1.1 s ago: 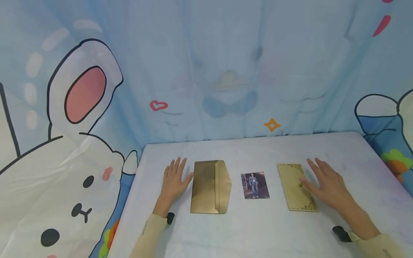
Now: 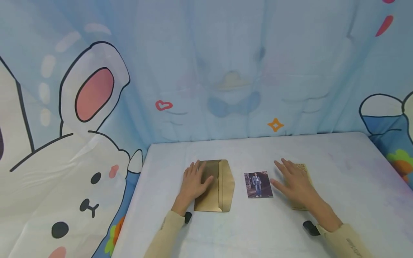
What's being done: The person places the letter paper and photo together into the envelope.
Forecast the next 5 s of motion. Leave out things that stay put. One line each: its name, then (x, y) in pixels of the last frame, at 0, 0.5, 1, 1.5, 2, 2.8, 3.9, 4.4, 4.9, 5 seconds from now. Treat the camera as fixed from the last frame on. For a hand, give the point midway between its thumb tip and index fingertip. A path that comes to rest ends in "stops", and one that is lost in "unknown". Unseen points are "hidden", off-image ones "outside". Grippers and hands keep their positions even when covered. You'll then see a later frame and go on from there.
left hand: (220, 168) (223, 170) (229, 172) (233, 174) (233, 175) (230, 180) (227, 182) stops
right hand: (282, 169) (262, 175) (244, 179) (238, 182) stops

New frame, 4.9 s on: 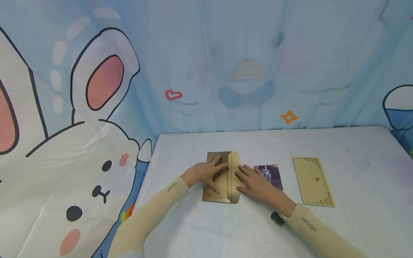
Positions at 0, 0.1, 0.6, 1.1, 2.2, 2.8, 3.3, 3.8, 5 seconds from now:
right hand: (247, 178) (247, 178) (247, 178) (251, 178) (271, 174) (280, 172) (280, 172) (281, 172) (284, 170)

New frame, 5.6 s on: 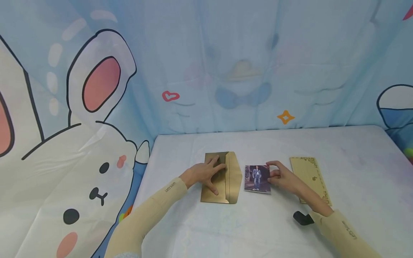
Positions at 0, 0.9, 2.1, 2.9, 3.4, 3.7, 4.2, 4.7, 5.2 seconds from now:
small portrait photo: (257, 178) (250, 178) (238, 178) (234, 178) (232, 179) (231, 178) (229, 178) stops
right hand: (276, 170) (268, 168) (257, 169) (251, 169) (247, 169) (245, 169) (243, 168) (240, 169) (238, 169)

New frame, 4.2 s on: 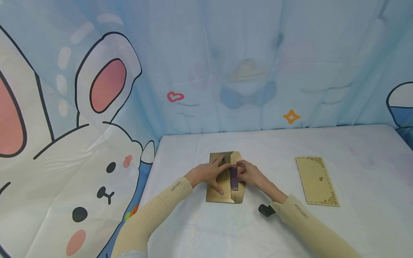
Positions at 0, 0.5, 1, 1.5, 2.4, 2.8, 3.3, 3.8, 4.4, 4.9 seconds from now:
right hand: (248, 168) (245, 169) (243, 169) (241, 172) (247, 169) (256, 171) (264, 172) (274, 172) (285, 173) (302, 169)

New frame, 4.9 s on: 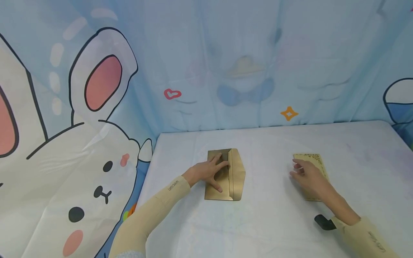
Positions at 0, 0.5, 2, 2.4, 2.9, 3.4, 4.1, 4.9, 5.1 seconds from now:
cream letter paper with ornate border: (314, 178) (314, 178) (313, 177) (314, 177) (316, 178) (311, 177) (302, 173) (291, 172) (289, 172)
right hand: (300, 166) (310, 164) (326, 167) (333, 166) (337, 165) (333, 166) (324, 162) (312, 160) (310, 160)

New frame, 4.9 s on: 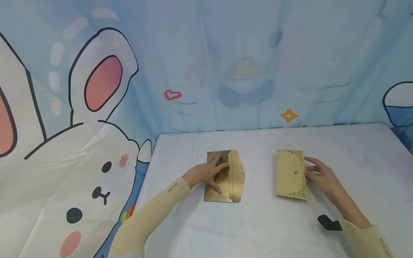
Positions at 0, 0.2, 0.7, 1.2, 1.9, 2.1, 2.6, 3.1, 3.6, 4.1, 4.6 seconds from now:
cream letter paper with ornate border: (290, 174) (289, 173) (282, 173) (276, 172) (273, 172) (272, 171) (270, 172) (269, 171) (265, 171) (259, 172) (250, 173)
right hand: (312, 162) (309, 162) (302, 161) (297, 161) (293, 161) (292, 160) (290, 160) (288, 160) (284, 160) (278, 160) (270, 161)

